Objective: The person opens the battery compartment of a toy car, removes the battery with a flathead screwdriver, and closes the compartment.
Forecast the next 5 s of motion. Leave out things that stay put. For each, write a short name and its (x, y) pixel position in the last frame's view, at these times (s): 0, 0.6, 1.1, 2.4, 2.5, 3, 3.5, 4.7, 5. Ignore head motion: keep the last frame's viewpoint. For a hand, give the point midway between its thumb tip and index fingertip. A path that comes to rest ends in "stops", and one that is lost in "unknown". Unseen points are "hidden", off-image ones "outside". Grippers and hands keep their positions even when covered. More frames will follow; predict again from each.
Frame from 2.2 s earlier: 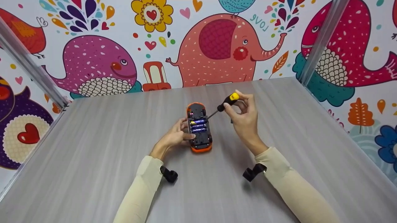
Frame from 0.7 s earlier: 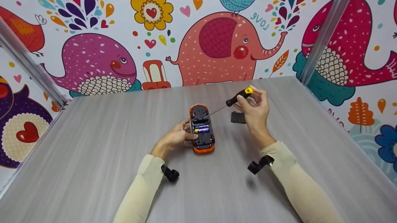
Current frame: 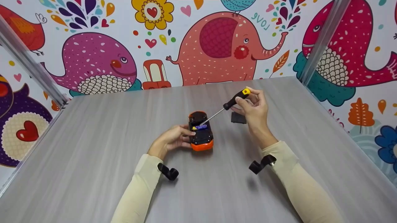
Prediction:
black and yellow screwdriver: (227, 107) (229, 107) (242, 100) (271, 98) (269, 97) (254, 97) (238, 105) (231, 109) (227, 110)
right hand: (241, 96) (243, 97) (257, 91) (291, 93) (289, 91) (271, 88) (253, 95) (242, 99) (235, 101)

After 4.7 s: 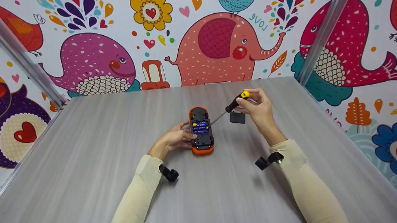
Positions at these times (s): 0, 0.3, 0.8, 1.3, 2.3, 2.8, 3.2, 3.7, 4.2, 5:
right hand: (240, 99) (233, 101) (236, 100) (250, 104) (242, 101) (240, 101) (240, 101) (235, 103) (240, 101) (244, 101)

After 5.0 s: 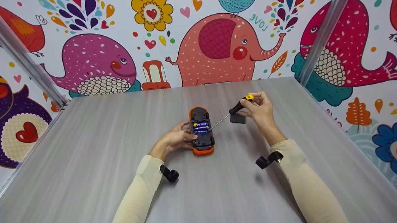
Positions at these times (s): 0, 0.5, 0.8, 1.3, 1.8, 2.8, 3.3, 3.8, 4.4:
black and yellow screwdriver: (233, 112) (227, 113) (229, 113) (235, 114) (235, 114) (260, 99) (267, 101) (274, 105) (272, 107)
right hand: (244, 102) (235, 103) (237, 103) (248, 105) (249, 104) (278, 94) (286, 97) (290, 102) (285, 107)

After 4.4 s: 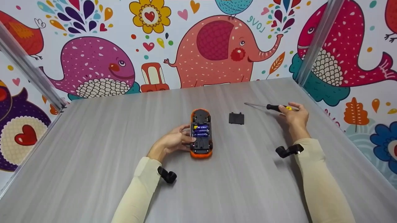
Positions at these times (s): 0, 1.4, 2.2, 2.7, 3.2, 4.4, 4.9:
orange toy car: (201, 133) (203, 137) (205, 141) (206, 143) (206, 138) (211, 126) (211, 132)
black and yellow screwdriver: (270, 107) (260, 110) (264, 112) stops
right hand: (283, 107) (259, 110) (226, 119) (222, 126) (224, 124) (231, 120) (232, 127)

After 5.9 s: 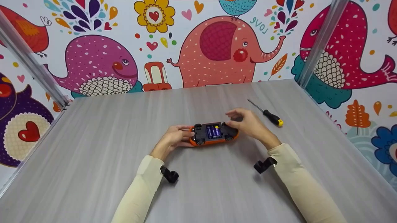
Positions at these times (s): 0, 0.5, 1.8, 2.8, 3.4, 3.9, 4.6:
blue and yellow battery: (218, 131) (218, 131) (220, 131) (222, 133) (222, 133) (225, 123) (248, 111)
right hand: (226, 122) (219, 133) (217, 135) (218, 144) (217, 138) (223, 120) (247, 106)

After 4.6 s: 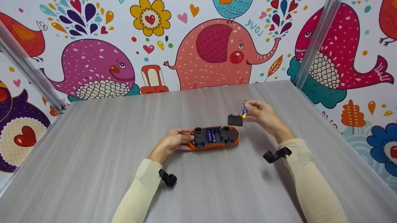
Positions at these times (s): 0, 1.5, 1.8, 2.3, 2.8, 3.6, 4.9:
blue and yellow battery: (244, 112) (251, 123) (252, 125) (251, 127) (245, 127) stops
right hand: (244, 108) (249, 121) (249, 123) (250, 125) (246, 123) (228, 125) (211, 137)

